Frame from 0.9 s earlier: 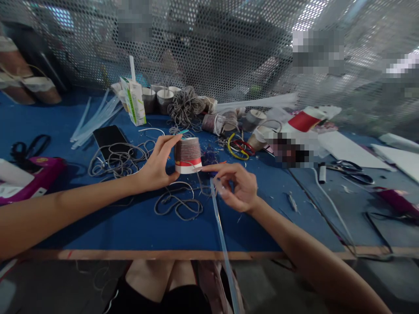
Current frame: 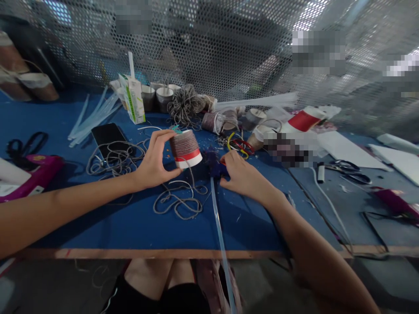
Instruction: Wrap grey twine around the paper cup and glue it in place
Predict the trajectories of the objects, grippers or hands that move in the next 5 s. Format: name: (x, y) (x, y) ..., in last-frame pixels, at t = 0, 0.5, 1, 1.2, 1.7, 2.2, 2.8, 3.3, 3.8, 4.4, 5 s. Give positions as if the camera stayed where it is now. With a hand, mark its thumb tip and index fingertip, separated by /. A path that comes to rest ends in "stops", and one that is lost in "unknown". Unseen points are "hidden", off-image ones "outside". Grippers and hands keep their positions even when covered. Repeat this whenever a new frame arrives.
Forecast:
twine-wrapped red and white paper cup: (187, 149) (182, 147) (183, 149) (183, 149) (185, 149) (184, 147) (182, 146) (182, 146) (182, 147) (185, 150) (184, 158)
blue hot glue gun: (215, 167) (228, 156) (219, 179) (218, 178) (217, 179) (222, 177) (226, 173) (229, 170) (226, 162) (213, 169) (213, 169)
left hand: (180, 165)/(179, 134) (179, 162)/(177, 132) (184, 166)/(179, 133) (185, 166)/(180, 134) (186, 167)/(179, 134) (185, 166)/(177, 133) (183, 164)/(175, 132) (183, 164)/(175, 132) (177, 164)/(175, 131) (183, 169)/(174, 130) (175, 178)/(181, 139)
right hand: (223, 175)/(220, 166) (220, 165)/(229, 163) (210, 183)/(223, 181) (209, 185)/(220, 181) (210, 180)/(222, 182) (214, 179)/(228, 181) (221, 175)/(234, 178) (223, 172)/(235, 176) (219, 170)/(232, 167) (227, 182)/(207, 176) (253, 139)/(226, 166)

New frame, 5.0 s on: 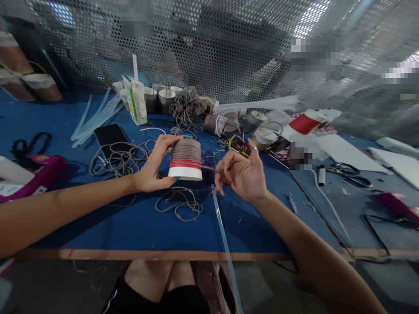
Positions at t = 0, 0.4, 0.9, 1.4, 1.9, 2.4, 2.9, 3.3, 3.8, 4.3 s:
twine-wrapped red and white paper cup: (187, 160) (187, 163) (187, 162) (187, 161) (189, 160) (190, 159) (191, 160) (196, 171) (195, 167) (189, 156)
left hand: (178, 179)/(184, 140) (181, 178)/(189, 145) (183, 179)/(189, 144) (182, 180)/(184, 141) (188, 178)/(190, 143) (184, 178)/(185, 142) (183, 187)/(178, 144) (182, 199)/(186, 153) (188, 188)/(190, 144) (188, 172)/(185, 138)
right hand: (256, 141)/(228, 168) (244, 163)/(237, 169) (231, 174)/(227, 187) (243, 149)/(239, 169) (212, 192)/(216, 197) (236, 164)/(233, 181) (240, 148)/(237, 162) (201, 197)/(211, 153) (204, 182)/(212, 151) (208, 195)/(213, 186)

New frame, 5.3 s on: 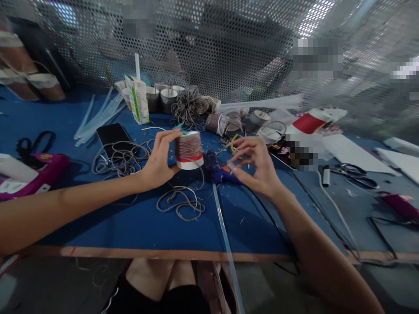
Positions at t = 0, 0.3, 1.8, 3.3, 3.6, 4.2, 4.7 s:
blue hot glue gun: (219, 170) (218, 172) (225, 184) (232, 179) (233, 178) (237, 175) (234, 169)
left hand: (187, 161)/(184, 134) (187, 162)/(178, 132) (183, 158)/(185, 135) (183, 158)/(180, 135) (184, 159)/(179, 134) (185, 161)/(177, 133) (189, 166)/(176, 132)
right hand: (229, 168)/(235, 155) (229, 180)/(222, 171) (216, 182)/(225, 185) (225, 180)/(237, 183) (227, 180)/(240, 182) (230, 176)/(244, 180) (229, 171)/(240, 172)

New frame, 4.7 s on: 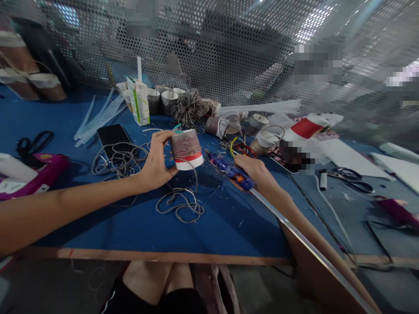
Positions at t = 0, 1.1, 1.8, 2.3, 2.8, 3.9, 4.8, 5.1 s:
twine-wrapped red and white paper cup: (187, 150) (187, 147) (186, 155) (188, 157) (191, 157) stops
blue hot glue gun: (232, 172) (214, 175) stops
loose length of grey twine: (181, 204) (190, 204) stops
left hand: (188, 168)/(176, 134) (184, 166)/(175, 132) (184, 172)/(184, 137) (188, 173)/(187, 139) (187, 174)/(185, 140) (187, 172)/(188, 141) (186, 172)/(185, 142) (189, 180)/(183, 142)
right hand: (228, 173)/(238, 175) (274, 138)/(246, 173) (241, 168)/(230, 177) (243, 159)/(226, 178) (245, 165)/(231, 186) (227, 180)/(219, 193) (228, 177)/(222, 190) (257, 158)/(247, 172)

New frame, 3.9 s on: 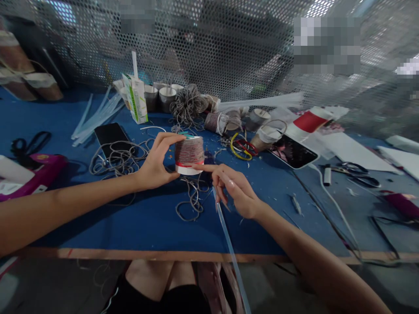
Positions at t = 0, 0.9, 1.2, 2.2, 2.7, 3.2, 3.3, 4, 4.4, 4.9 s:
twine-wrapped red and white paper cup: (190, 155) (191, 154) (191, 156) (189, 158) (188, 157) (186, 152) (184, 149) (183, 148) (183, 149) (184, 151)
blue hot glue gun: (211, 173) (211, 173) (211, 173) (211, 173) (211, 173) (211, 173) (211, 173) (243, 160) (229, 182) (224, 184)
left hand: (186, 169)/(187, 138) (186, 169)/(183, 139) (188, 178)/(181, 139) (189, 176)/(186, 138) (190, 174)/(183, 139) (188, 171)/(178, 131) (187, 171)/(173, 130) (188, 162)/(175, 132) (189, 162)/(179, 134) (189, 162)/(180, 135)
right hand: (226, 177)/(219, 190) (227, 174)/(221, 187) (258, 154)/(248, 168) (212, 191)/(226, 157) (218, 189)/(221, 188) (236, 156)/(243, 149) (223, 173)/(226, 154) (229, 169)/(235, 160) (220, 184)/(226, 182) (220, 179)/(229, 187)

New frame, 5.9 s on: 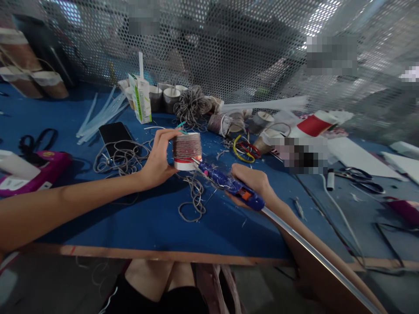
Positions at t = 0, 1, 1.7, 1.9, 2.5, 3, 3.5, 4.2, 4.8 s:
blue hot glue gun: (231, 185) (239, 179) (243, 182) (246, 183) (246, 186) (247, 186) (248, 185) (250, 182) (249, 180)
left hand: (191, 162)/(184, 135) (191, 167)/(179, 134) (190, 169)/(177, 135) (190, 171)/(178, 133) stops
right hand: (226, 181)/(236, 186) (234, 180)/(244, 183) (232, 184)/(229, 179) (233, 185)/(233, 183) (232, 188)/(236, 186) (235, 188)/(241, 189) (235, 185)/(242, 187) (236, 183)/(244, 187) (237, 182)/(245, 188)

